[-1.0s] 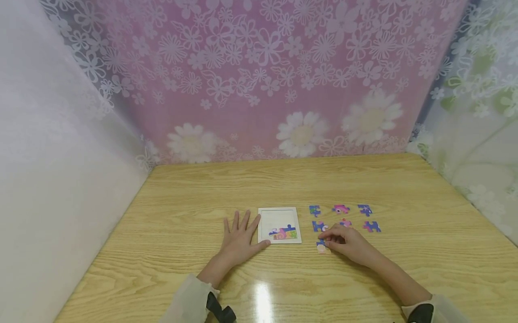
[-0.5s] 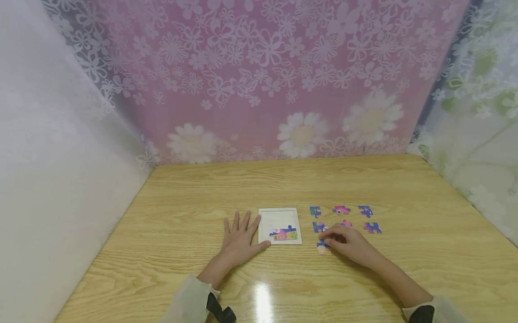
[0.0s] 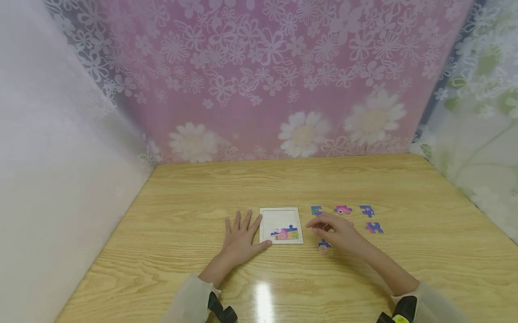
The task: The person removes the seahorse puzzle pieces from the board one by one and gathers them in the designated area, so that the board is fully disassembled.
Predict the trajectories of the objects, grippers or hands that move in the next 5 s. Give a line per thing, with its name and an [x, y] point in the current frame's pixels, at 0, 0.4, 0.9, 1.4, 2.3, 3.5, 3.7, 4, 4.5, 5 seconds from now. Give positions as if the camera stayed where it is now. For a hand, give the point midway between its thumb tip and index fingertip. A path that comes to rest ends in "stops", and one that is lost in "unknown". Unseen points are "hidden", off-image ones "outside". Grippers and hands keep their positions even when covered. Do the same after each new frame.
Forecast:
pink and blue puzzle piece: [281, 234] [281, 234] [281, 234] [281, 234] [281, 234] [282, 231] [285, 229] [295, 226] [310, 226] [323, 229]
right hand: [315, 228] [295, 226] [289, 229] [288, 232] [288, 232] [290, 226] [293, 224] [302, 221] [315, 221] [329, 225]

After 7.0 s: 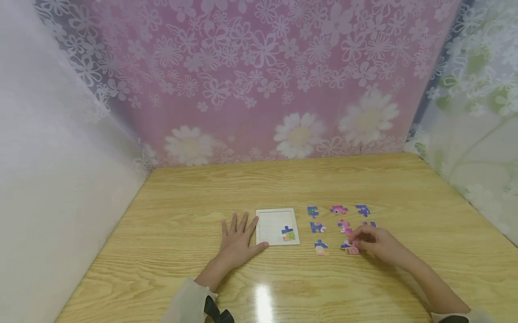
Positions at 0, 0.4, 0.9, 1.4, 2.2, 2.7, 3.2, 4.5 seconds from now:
right hand: [357, 242] [357, 242] [357, 243] [357, 243] [357, 243] [356, 244] [356, 243] [341, 222]

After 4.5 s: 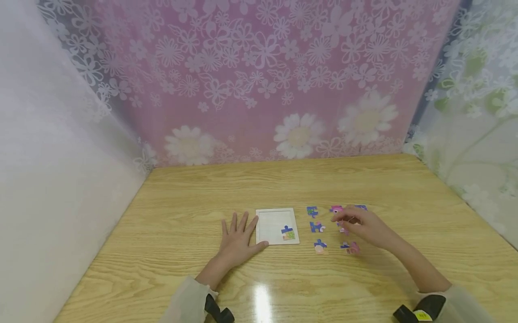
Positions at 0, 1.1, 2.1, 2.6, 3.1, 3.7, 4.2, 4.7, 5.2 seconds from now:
blue and green corner puzzle piece: [288, 233] [288, 233] [287, 233] [287, 233] [287, 233] [288, 233] [289, 231] [302, 226] [322, 226]
right hand: [341, 222] [292, 221] [290, 232] [290, 231] [291, 230] [292, 229] [295, 224] [307, 220] [327, 220]

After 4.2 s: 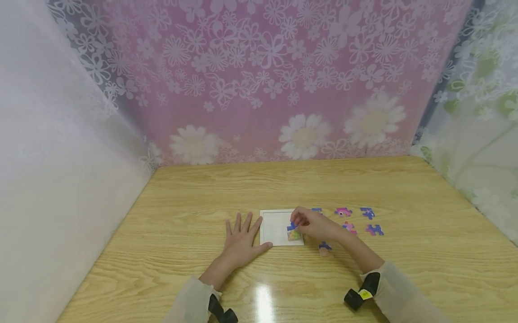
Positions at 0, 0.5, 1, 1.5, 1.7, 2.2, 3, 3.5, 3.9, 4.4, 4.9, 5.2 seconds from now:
blue and green corner puzzle piece: [294, 232] [307, 228] [327, 228] [342, 231] [347, 232] [361, 235] [380, 242] [384, 246] stops
right hand: [299, 226] [312, 221] [332, 222] [346, 223] [352, 225] [365, 227] [384, 233] [388, 238] stops

